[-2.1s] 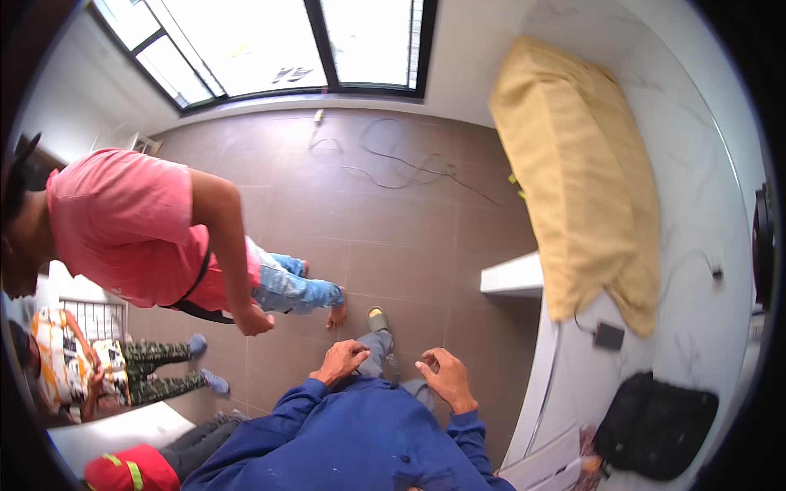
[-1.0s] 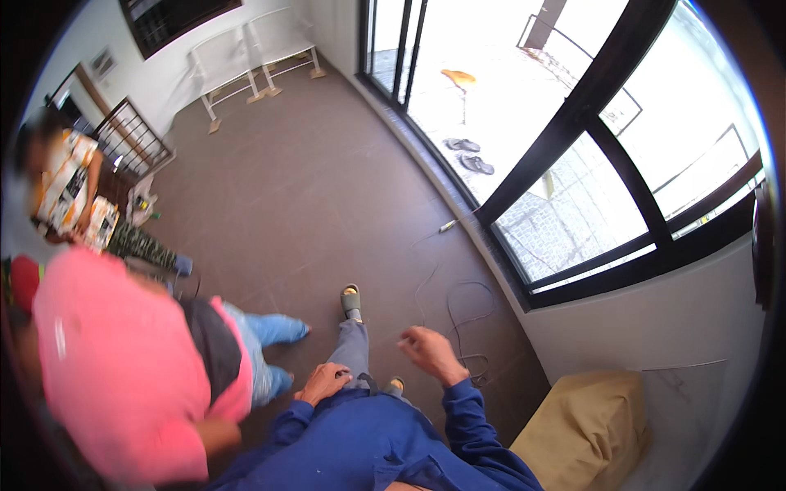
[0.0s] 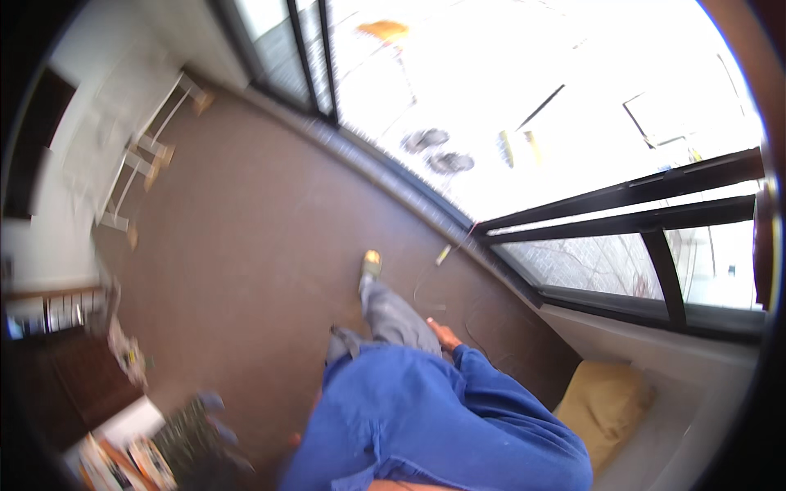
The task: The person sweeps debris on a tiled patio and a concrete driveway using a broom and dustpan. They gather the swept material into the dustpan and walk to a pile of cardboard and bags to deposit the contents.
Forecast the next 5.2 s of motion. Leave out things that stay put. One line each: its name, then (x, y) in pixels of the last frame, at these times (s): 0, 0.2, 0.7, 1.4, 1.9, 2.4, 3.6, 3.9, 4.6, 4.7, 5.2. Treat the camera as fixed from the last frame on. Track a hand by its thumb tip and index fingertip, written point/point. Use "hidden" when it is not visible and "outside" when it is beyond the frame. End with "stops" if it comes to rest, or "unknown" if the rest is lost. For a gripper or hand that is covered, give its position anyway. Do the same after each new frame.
straw broom with wooden handle: (395, 47) (395, 47) (395, 47) (395, 47) (395, 47) (396, 59) outside outside outside outside (542, 11)
left hand: (333, 378)/(328, 376) (314, 318)/(309, 316) (316, 91)/(315, 90) (376, 47)/(372, 50) (416, 57)/(413, 60) (411, 96)/(404, 101) outside outside outside outside outside
right hand: (428, 318)/(428, 333) (404, 283)/(412, 303) (410, 145)/(427, 160) (432, 85)/(438, 106) (424, 86)/(440, 106) (448, 80)/(462, 93) (456, 55)/(451, 64) (497, 17)/(493, 23) (490, 10)/(487, 14) (489, 7)/(485, 11) (514, 1)/(511, 4)

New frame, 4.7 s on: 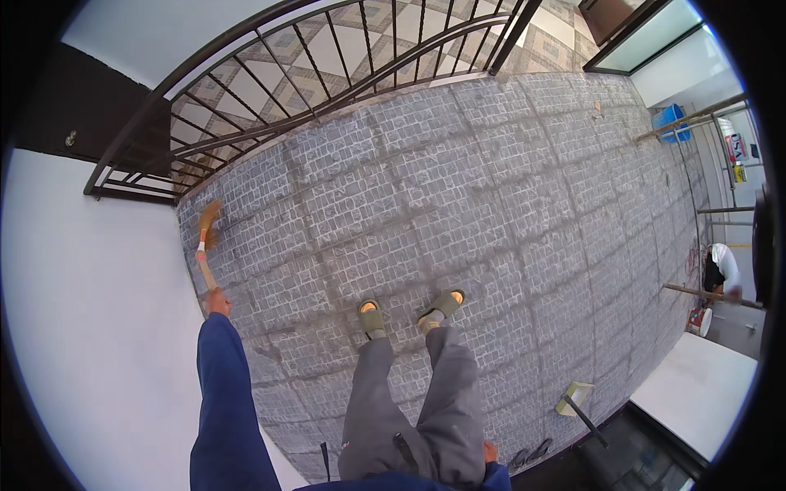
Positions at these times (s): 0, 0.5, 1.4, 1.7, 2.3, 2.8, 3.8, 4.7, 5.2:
straw broom with wooden handle: (201, 258) (460, 153) (506, 144) (483, 144) (552, 213) (521, 202) (523, 107) (622, 186) (584, 89)
left hand: (215, 284)/(220, 290) (427, 238)/(417, 230) (460, 197)/(456, 186) (441, 213)/(431, 208) (395, 241)/(387, 252) (476, 242)/(464, 250) (507, 147)/(498, 154) (568, 113)/(560, 117) (601, 120)/(592, 120)
right hand: (478, 440)/(476, 439) (491, 392)/(489, 395) (478, 227)/(455, 230) (435, 190)/(425, 200) (549, 251)/(540, 254) (545, 264)/(536, 258) (559, 142)/(549, 143) (643, 202)/(634, 210) (608, 98)/(601, 98)

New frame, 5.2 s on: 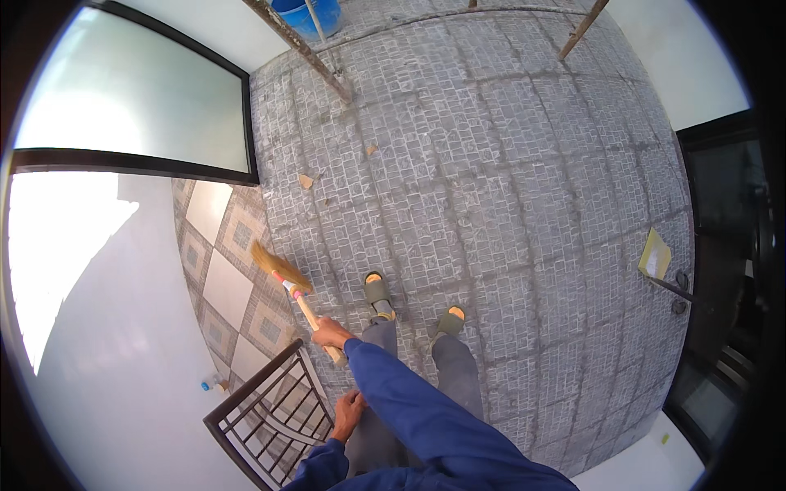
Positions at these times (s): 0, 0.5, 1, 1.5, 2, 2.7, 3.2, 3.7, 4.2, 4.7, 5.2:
straw broom with wooden handle: (297, 295) (377, 198) (377, 229) (511, 214) (576, 243) (623, 286) (564, 363) (592, 319) (643, 313) (617, 394) (629, 408)
larger tan debris scrap: (306, 182) (306, 182) (306, 182) (306, 182) (306, 182) (306, 182) (306, 182) (306, 182) (627, 246) stops
left hand: (362, 394)/(364, 398) (334, 377)/(342, 381) (318, 364)/(324, 368) (334, 337)/(337, 341) (414, 319)/(410, 323) (476, 277)/(466, 281) (530, 205)/(520, 212) (543, 159)/(534, 163) (642, 229)/(635, 230) (698, 311)/(700, 282) (692, 289)/(693, 289)
right hand: (315, 338)/(315, 329) (407, 256)/(407, 247) (383, 333)/(400, 311) (519, 281)/(516, 269) (544, 323)/(550, 308) (597, 322)/(599, 314) (527, 435)/(518, 427) (573, 307)/(567, 308) (622, 343)/(613, 340) (603, 428)/(591, 428) (621, 425)/(615, 424)

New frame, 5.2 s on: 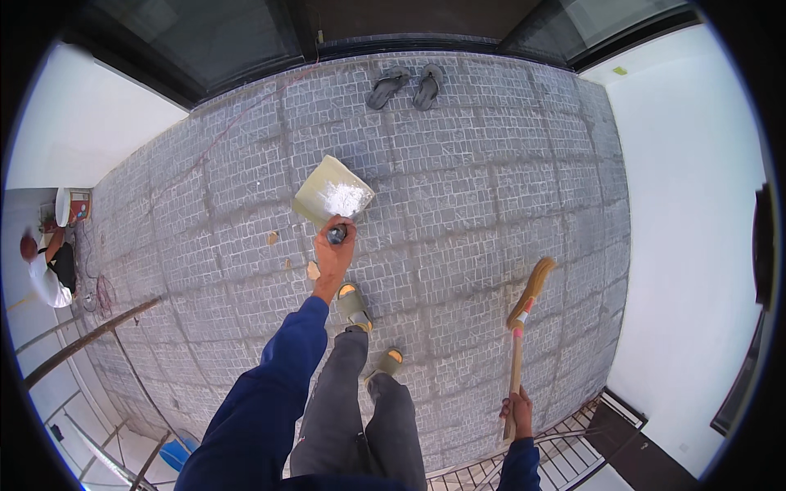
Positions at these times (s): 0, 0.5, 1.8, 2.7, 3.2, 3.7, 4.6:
straw broom with wooden handle: (518, 333) (490, 258) (331, 361) (289, 380) (430, 253) (290, 290) (294, 169)
olive dustpan with long black handle: (334, 199) (270, 271) (237, 310) (240, 316) (241, 299) (242, 276) (227, 256)
larger tan debris scrap: (313, 270) (313, 270) (264, 300) (264, 313) (267, 292) (268, 270) (256, 253)
left hand: (351, 230)/(349, 226) (249, 380)/(242, 373) (201, 394)/(200, 390) (188, 381)/(186, 379) (183, 361)/(182, 361) (188, 318)/(186, 319) (166, 309)/(166, 312)
right hand: (512, 393)/(514, 383) (505, 298)/(505, 296) (379, 456)/(390, 431) (346, 463)/(355, 437) (437, 295)/(441, 287) (325, 349)/(329, 325) (331, 222)/(340, 201)

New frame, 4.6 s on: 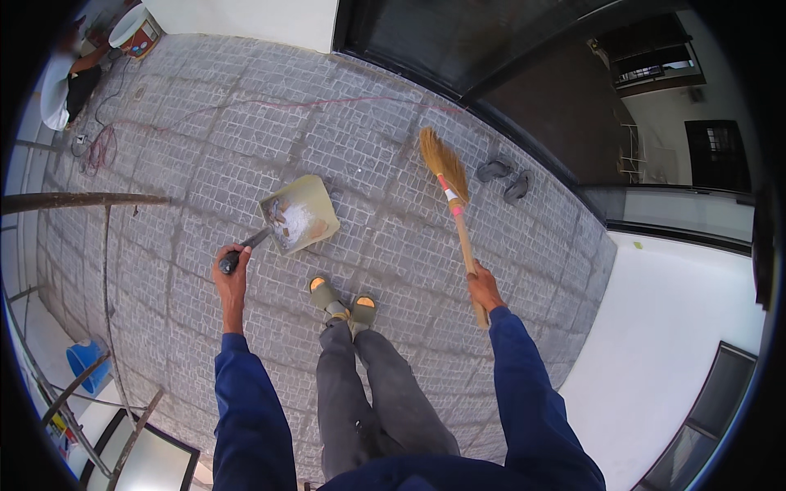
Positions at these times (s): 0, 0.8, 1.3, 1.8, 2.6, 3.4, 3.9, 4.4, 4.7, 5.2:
straw broom with wooden handle: (458, 212) (412, 264) (458, 166) (317, 282) (362, 240) (341, 344) (310, 326) (278, 371) (381, 372) (425, 384)
olive dustpan with long black handle: (296, 217) (288, 201) (266, 249) (232, 292) (189, 316) (192, 316) (194, 304) (196, 314) (193, 344) (179, 368)
larger tan debris scrap: (317, 228) (309, 211) (289, 248) (250, 292) (205, 319) (206, 322) (209, 313) (211, 323) (212, 345) (195, 370)
left hand: (247, 249)/(242, 251) (233, 270)/(230, 269) (220, 345)/(219, 344) (208, 345)/(205, 345) (177, 358)/(177, 358) (175, 363)/(175, 363) (175, 344)/(174, 343) (163, 359)/(162, 356) (155, 410)/(155, 408) (146, 411)/(148, 411)
right hand: (470, 274)/(476, 259) (473, 352)/(472, 332) (481, 213)/(479, 211) (371, 326)/(370, 308) (391, 298)/(397, 286) (393, 430)/(400, 408) (334, 380)/(337, 369) (343, 449)/(345, 429) (422, 446)/(426, 427) (434, 422)/(436, 415)

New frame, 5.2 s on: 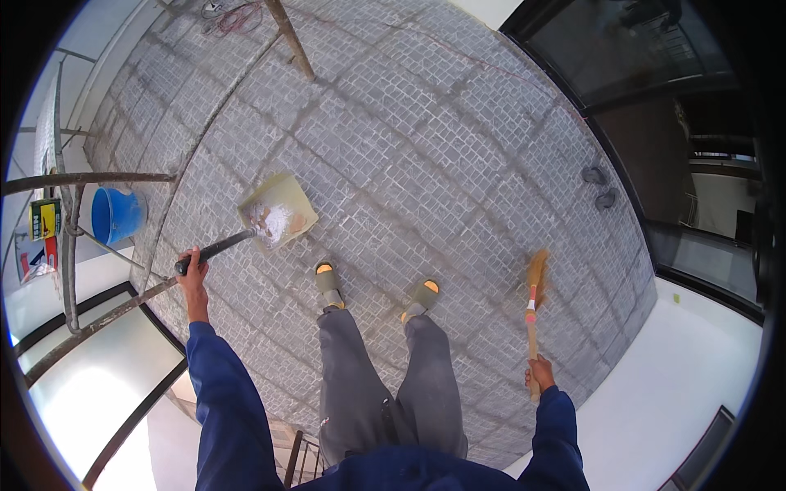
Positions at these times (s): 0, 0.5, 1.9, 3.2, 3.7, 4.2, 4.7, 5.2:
straw broom with wooden handle: (531, 318) (361, 263) (269, 291) (525, 399) (589, 364) (647, 301) (683, 253) (701, 217)
olive dustpan with long black handle: (275, 214) (264, 198) (223, 254) (514, 238) (605, 200) (662, 184) (673, 168) (690, 155)
larger tan debris scrap: (296, 223) (278, 209) hidden (537, 247) (613, 214) (662, 199) (675, 183) (692, 166)
left hand: (194, 250)/(194, 254) (217, 228)/(215, 231) (210, 298)/(210, 300) (352, 283)/(353, 278) (555, 191)/(539, 188) (645, 178)/(636, 179) (663, 147)/(656, 147) (687, 132)/(680, 131)
right hand: (529, 361)/(528, 356) (360, 332)/(374, 314) (320, 348)/(325, 328) (501, 440)/(499, 433) (573, 411)/(566, 406) (642, 344)/(635, 339) (680, 291)/(675, 287) (701, 250)/(695, 248)

